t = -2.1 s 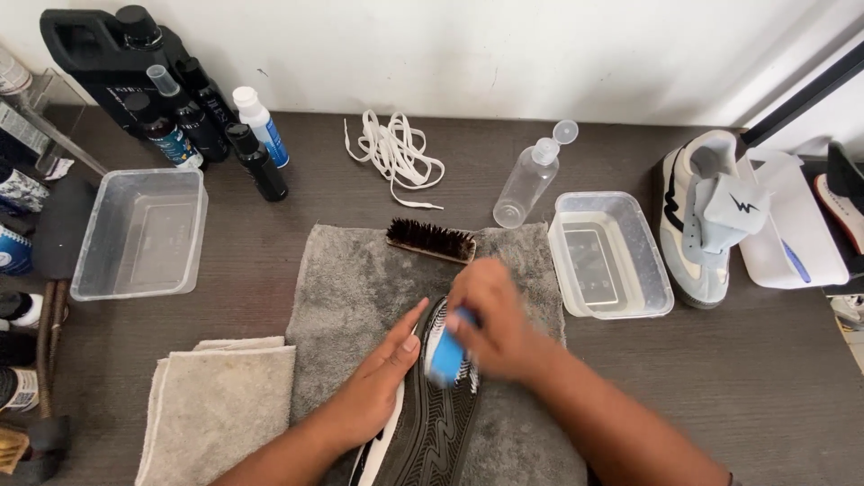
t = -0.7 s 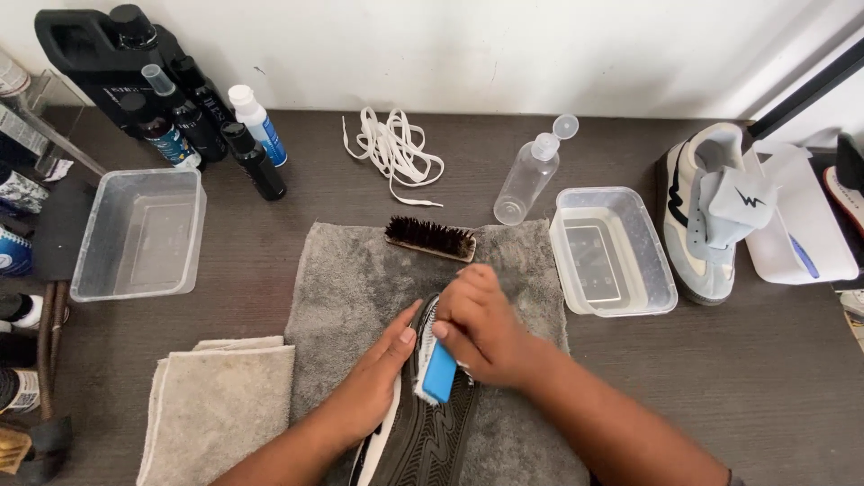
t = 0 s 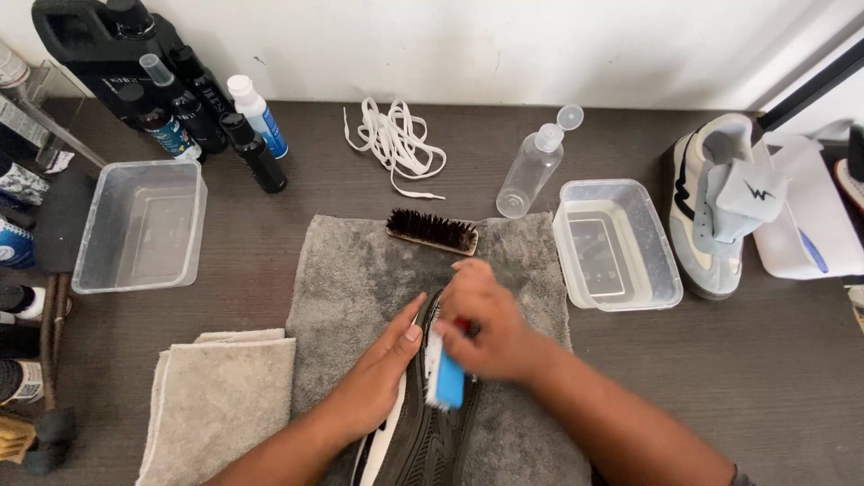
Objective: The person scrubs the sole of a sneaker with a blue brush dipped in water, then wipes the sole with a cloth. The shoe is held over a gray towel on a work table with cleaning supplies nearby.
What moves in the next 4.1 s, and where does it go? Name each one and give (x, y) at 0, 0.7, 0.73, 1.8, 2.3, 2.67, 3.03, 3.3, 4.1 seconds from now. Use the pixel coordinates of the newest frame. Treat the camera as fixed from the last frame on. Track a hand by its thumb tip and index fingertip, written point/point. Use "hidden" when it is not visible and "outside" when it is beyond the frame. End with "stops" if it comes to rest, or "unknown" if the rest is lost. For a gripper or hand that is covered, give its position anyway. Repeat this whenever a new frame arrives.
blue scrub brush: (447, 374) (440, 363) (444, 352) (451, 309) (436, 329) (433, 326) (457, 279) (466, 275) (460, 280)
sneaker with dark sole: (420, 404) (424, 412) (424, 410) (430, 397) (430, 399) (431, 402) (430, 405) (429, 402) (430, 389)
right hand: (438, 326)/(449, 331) (433, 313)/(447, 320) (440, 301)/(455, 312) (457, 266)/(472, 286) (438, 276)/(460, 305) (447, 279)/(463, 297) (475, 264)/(480, 295) (485, 306)/(474, 270) (486, 313)/(476, 274)

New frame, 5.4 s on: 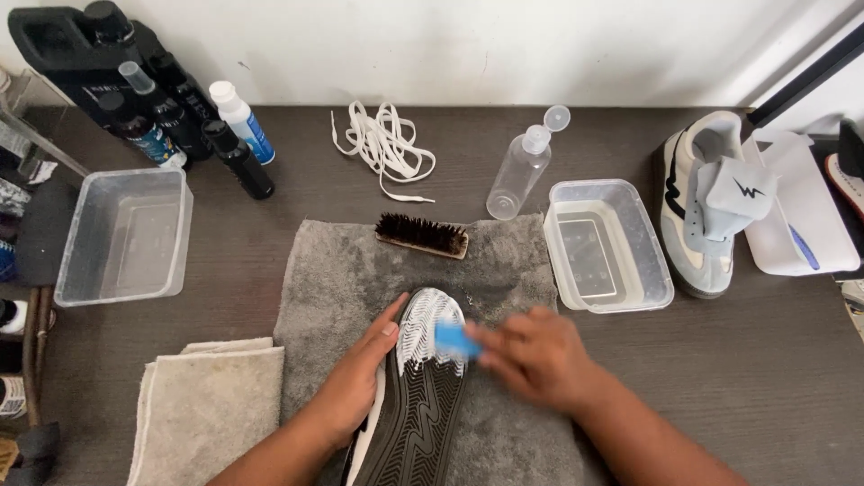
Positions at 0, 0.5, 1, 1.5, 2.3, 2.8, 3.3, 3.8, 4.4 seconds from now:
blue scrub brush: (458, 340) (445, 344) (439, 353) (449, 300) (447, 311) (446, 330) (444, 294) (433, 332) (455, 303)
right hand: (480, 357)/(470, 328) (469, 364)/(460, 332) (462, 372)/(449, 344) (469, 324)/(461, 292) (467, 338)/(460, 307) (467, 348)/(460, 324) (466, 320)/(457, 288) (457, 352)/(446, 327) (475, 324)/(467, 297)

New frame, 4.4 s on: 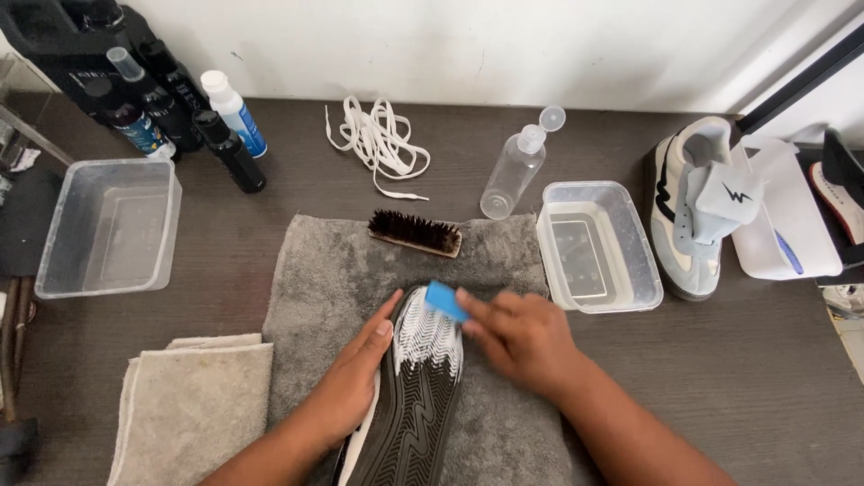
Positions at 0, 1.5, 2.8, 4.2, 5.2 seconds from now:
blue scrub brush: (447, 301) (429, 336) (445, 292) (441, 297) (435, 341)
sneaker with dark sole: (410, 393) (411, 395) (413, 394) (414, 401) (408, 416)
right hand: (467, 323)/(459, 296) (447, 353)/(438, 319) (462, 317)/(462, 279) (461, 318)/(455, 283) (455, 352)/(443, 327)

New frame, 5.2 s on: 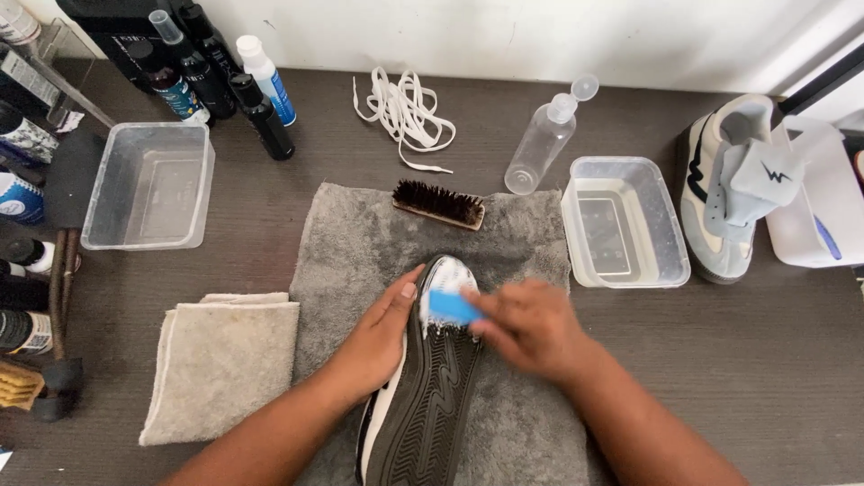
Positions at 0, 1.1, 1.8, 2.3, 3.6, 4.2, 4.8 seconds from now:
blue scrub brush: (455, 308) (458, 301) (459, 286) (461, 264) (461, 288) (468, 306) (451, 309)
sneaker with dark sole: (427, 377) (429, 361) (432, 358) (434, 352) (431, 358) stops
left hand: (398, 291)/(418, 271) (405, 281)/(422, 267) (404, 284)/(422, 271) (403, 282)/(419, 271) (402, 283)/(422, 273) (414, 291)/(415, 249) (408, 287)/(416, 250)
right hand: (474, 320)/(463, 295) (479, 321)/(470, 288) (476, 306)/(470, 275) (477, 287)/(478, 253) (480, 303)/(469, 274) (488, 322)/(477, 291) (468, 326)/(461, 290)

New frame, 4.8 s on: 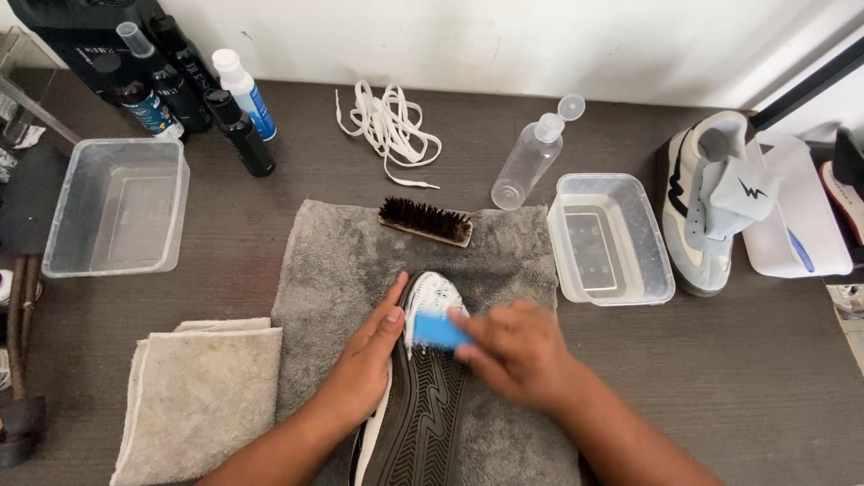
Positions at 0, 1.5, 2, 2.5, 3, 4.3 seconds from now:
blue scrub brush: (441, 332) (437, 347) (448, 306) (450, 288) (442, 337) (440, 303)
right hand: (459, 349)/(452, 313) (456, 366)/(445, 328) (468, 323)/(457, 291) (467, 312)/(467, 275) (459, 355)/(451, 319) (457, 322)/(454, 285)

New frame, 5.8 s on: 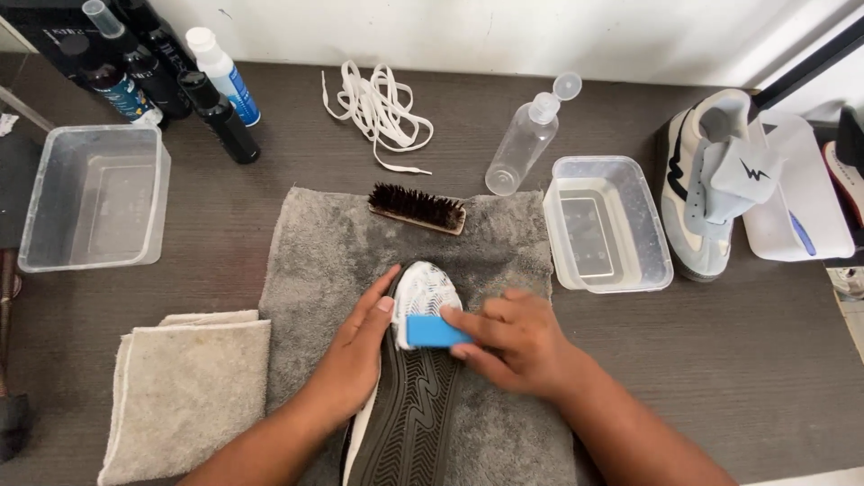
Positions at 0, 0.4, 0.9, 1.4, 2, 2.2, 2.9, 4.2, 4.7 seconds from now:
blue scrub brush: (436, 331) (453, 339) (459, 272) (433, 304) (455, 275) (435, 324) (426, 338) (452, 278) (434, 307)
right hand: (454, 349)/(445, 312) (470, 357)/(458, 320) (476, 292)/(473, 262) (450, 325)/(445, 287) (472, 296)/(470, 262) (455, 338)/(449, 298) (448, 359)/(438, 315) (467, 301)/(464, 265) (454, 328)/(447, 293)

